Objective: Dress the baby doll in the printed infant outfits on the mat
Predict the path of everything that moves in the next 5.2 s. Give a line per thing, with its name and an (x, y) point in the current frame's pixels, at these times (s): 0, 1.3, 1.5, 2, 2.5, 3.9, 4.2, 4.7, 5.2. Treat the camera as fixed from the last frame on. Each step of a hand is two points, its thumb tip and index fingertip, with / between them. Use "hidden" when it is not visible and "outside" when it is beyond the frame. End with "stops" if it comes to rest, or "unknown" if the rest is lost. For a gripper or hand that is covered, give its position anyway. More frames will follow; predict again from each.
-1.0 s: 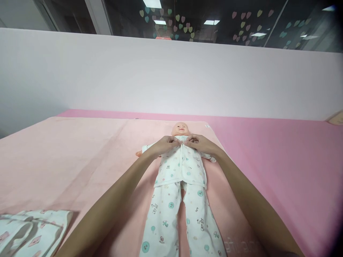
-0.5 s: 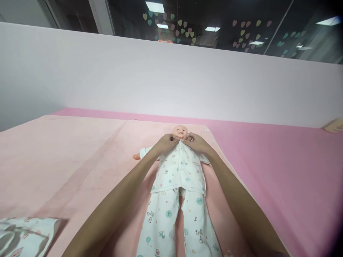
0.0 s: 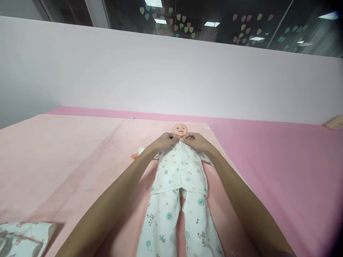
white baby shirt with teal print: (180, 166) (180, 166) (180, 166) (180, 165) (179, 162) (182, 172) stops
white baby pants with teal print: (180, 218) (180, 218) (180, 218) (180, 218) (180, 218) (183, 224) (184, 229) (184, 238) (183, 245)
left hand: (182, 140)/(177, 144) (184, 137)/(180, 142) (184, 136)/(180, 142) (180, 194)/(175, 180) (143, 161)/(138, 171) (175, 216)/(165, 192) (177, 229)/(170, 197) outside/(169, 218) outside/(169, 240)
right hand: (181, 142)/(183, 142) (184, 140)/(185, 141) (184, 139)/(185, 141) (193, 194)/(195, 185) (218, 170)/(225, 178) (200, 220)/(204, 190) (197, 231)/(200, 197) outside/(201, 218) outside/(207, 253)

